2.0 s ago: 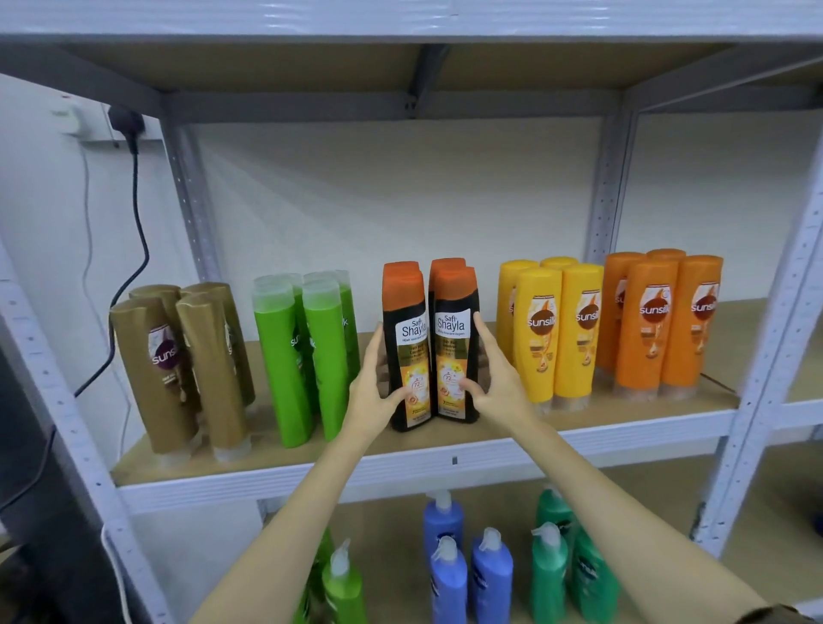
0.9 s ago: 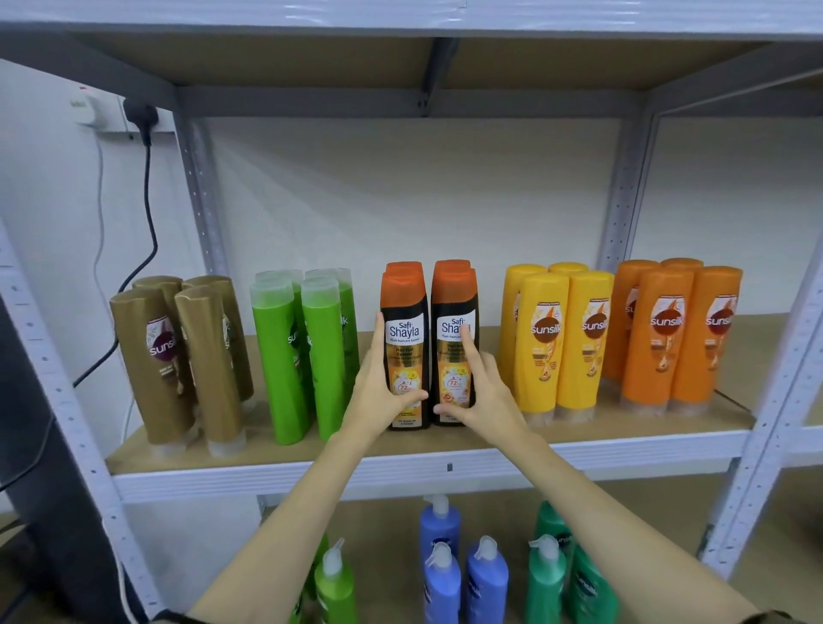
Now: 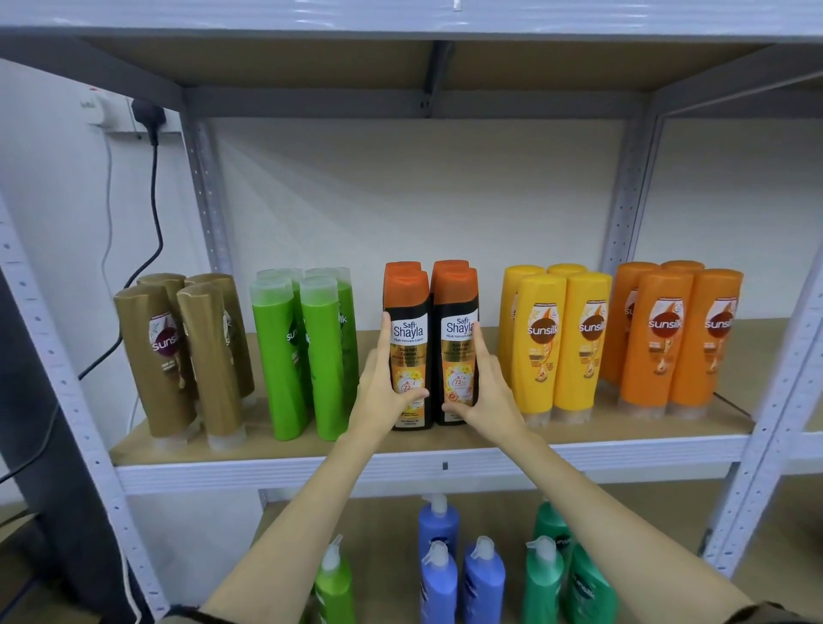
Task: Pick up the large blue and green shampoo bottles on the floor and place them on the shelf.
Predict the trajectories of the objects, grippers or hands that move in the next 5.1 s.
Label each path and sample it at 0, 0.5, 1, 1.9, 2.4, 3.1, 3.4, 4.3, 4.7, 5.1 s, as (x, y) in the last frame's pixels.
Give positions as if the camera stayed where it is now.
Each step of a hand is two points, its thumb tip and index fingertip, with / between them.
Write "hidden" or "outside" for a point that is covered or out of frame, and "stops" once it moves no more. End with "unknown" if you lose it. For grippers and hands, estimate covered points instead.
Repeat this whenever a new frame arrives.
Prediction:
left hand: (430, 389)/(386, 311) (405, 402)/(375, 336) (292, 381)/(249, 334) (267, 386)/(257, 319) (305, 400)/(262, 334) (312, 422)/(246, 343) (310, 420)/(245, 345) (170, 433)/(156, 396) (178, 418)/(124, 365) (182, 419)/(136, 366)
right hand: (440, 404)/(477, 322) (434, 405)/(465, 345) (315, 384)/(336, 326) (339, 376)/(350, 315) (323, 410)/(352, 334) (316, 421)/(349, 338) (314, 420)/(345, 338) (242, 433)/(237, 377) (205, 419)/(239, 348) (191, 415)/(227, 355)

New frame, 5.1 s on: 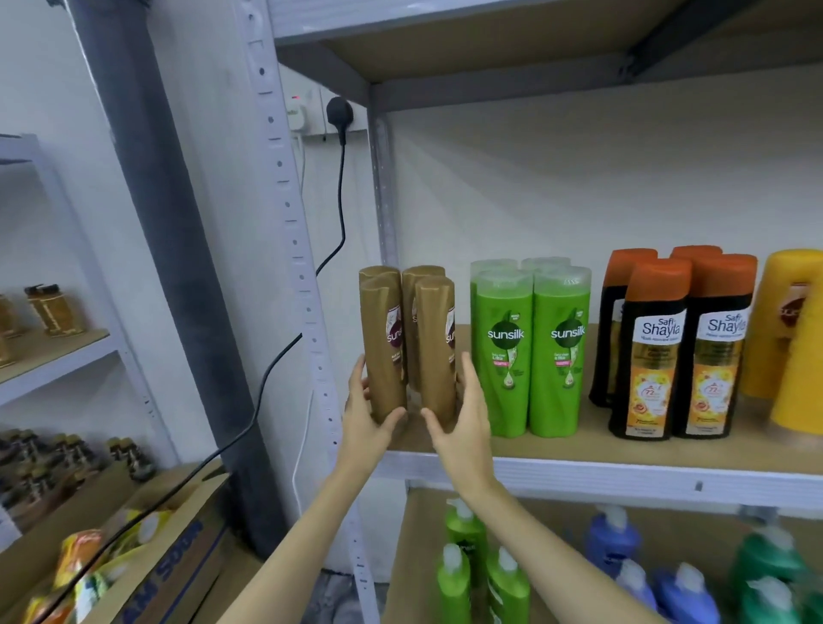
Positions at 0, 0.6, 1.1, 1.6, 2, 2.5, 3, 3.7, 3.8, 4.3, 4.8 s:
left hand: (405, 409)/(364, 355) (404, 415)/(362, 353) (412, 402)/(353, 344) (405, 407)/(361, 346) (407, 415)/(355, 346) (402, 417)/(358, 353) (407, 418)/(359, 358) (461, 562)/(460, 540) (460, 584)/(457, 563) outside outside/(442, 587)
right hand: (424, 407)/(463, 349) (418, 415)/(446, 353) (421, 421)/(442, 360) (423, 417)/(451, 360) (422, 416)/(452, 364) (417, 415)/(444, 358) (420, 422)/(447, 361) (533, 573)/(520, 555) (533, 588)/(524, 564) outside/(542, 619) outside/(534, 572)

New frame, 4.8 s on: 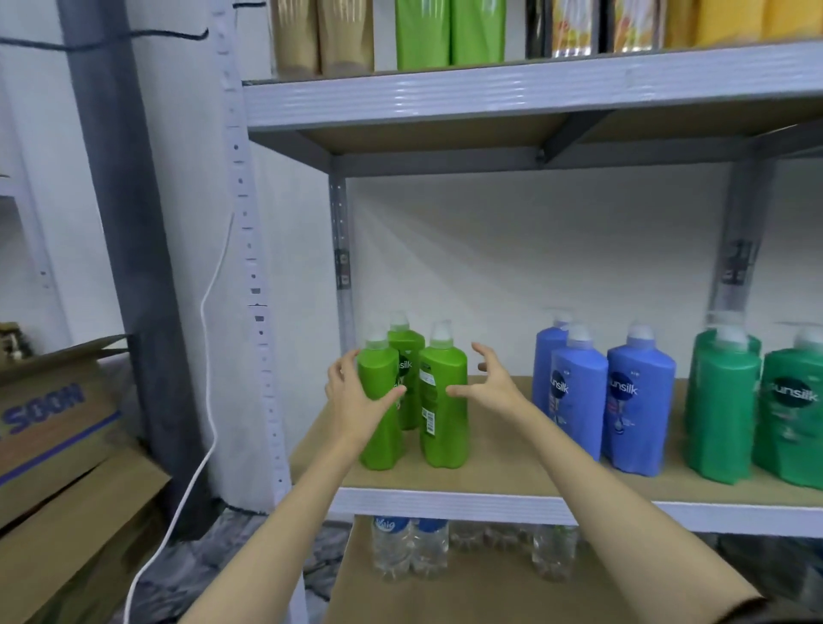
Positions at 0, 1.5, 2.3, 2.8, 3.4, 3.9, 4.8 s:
left hand: (404, 388)/(361, 349) (384, 380)/(369, 345) (391, 391)/(367, 349) (430, 387)/(412, 359) (585, 383)/(594, 339) (590, 382)/(596, 348) (591, 376)/(592, 342)
right hand: (446, 391)/(472, 344) (420, 388)/(450, 343) (419, 391)/(445, 352) (511, 413)/(521, 377) (634, 377)/(633, 344) (650, 381)/(634, 358) (644, 383)/(612, 348)

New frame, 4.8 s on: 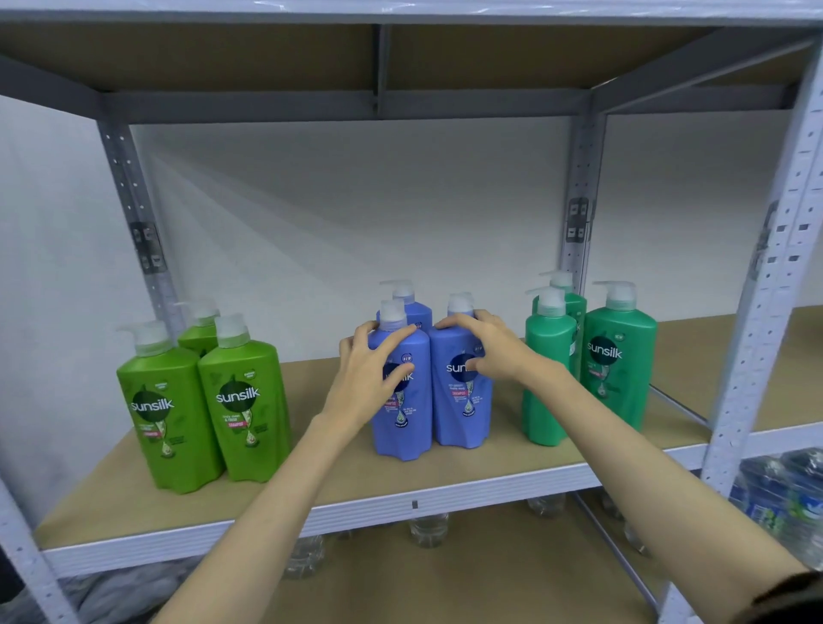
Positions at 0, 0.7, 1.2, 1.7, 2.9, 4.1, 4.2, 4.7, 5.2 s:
teal green pump bottle: (548, 374) (548, 374) (548, 374) (552, 376) (552, 374) (565, 370) (566, 371) (568, 369) (562, 357)
left hand: (410, 358)/(412, 320) (411, 359)/(407, 329) (462, 375)/(462, 354) (585, 351)/(557, 314) (568, 355)/(577, 310) (594, 343)/(588, 305) (596, 342)/(588, 304) (596, 345)/(589, 304) (619, 400)/(625, 367)
right hand: (470, 358)/(439, 323) (463, 359)/(440, 318) (555, 364)/(534, 333) (628, 341)/(622, 312) (643, 338)/(620, 313) (619, 355)/(619, 310) (621, 355)/(620, 310) (621, 354)/(620, 309) (657, 382)/(653, 342)

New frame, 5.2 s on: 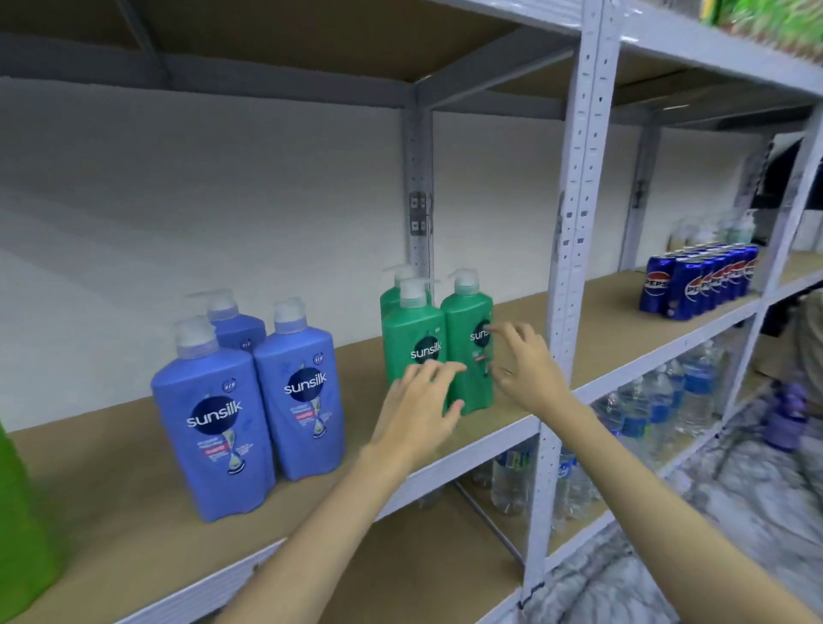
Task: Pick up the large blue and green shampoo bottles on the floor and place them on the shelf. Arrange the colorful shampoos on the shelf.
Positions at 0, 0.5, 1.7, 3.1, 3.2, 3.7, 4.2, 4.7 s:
left hand: (462, 392)/(464, 356) (496, 395)/(491, 384) outside outside outside outside outside outside
right hand: (494, 364)/(487, 326) (524, 417)/(523, 401) outside outside outside outside outside outside

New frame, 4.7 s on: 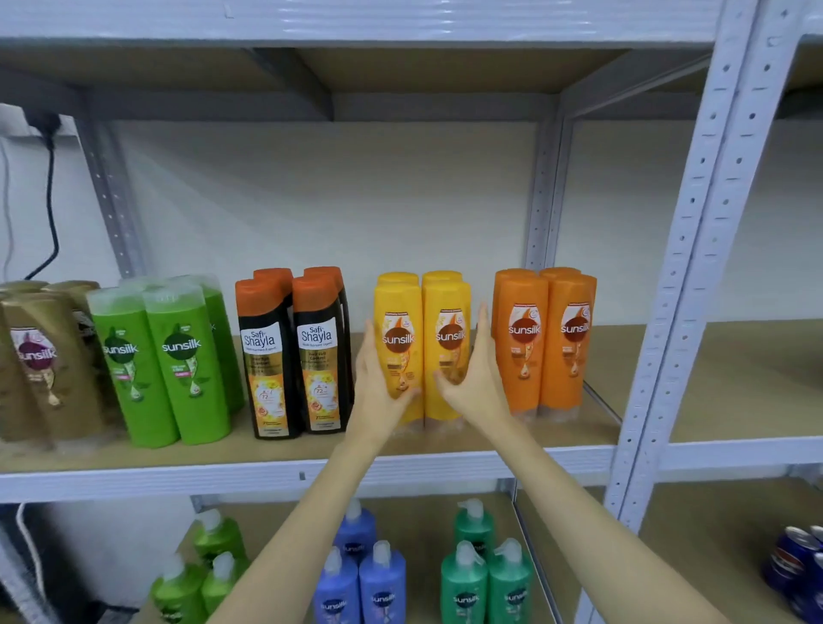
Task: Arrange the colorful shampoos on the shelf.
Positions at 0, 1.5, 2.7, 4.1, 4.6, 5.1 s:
left hand: (422, 384)/(369, 321) (420, 399)/(374, 345) (273, 398)/(237, 331) (289, 412)/(245, 341) (292, 408)/(244, 345) (283, 410)/(247, 344)
right hand: (434, 369)/(481, 304) (429, 395)/(470, 342) (303, 396)/(315, 326) (306, 397)/(338, 335) (315, 394)/(339, 333) (310, 400)/(337, 328)

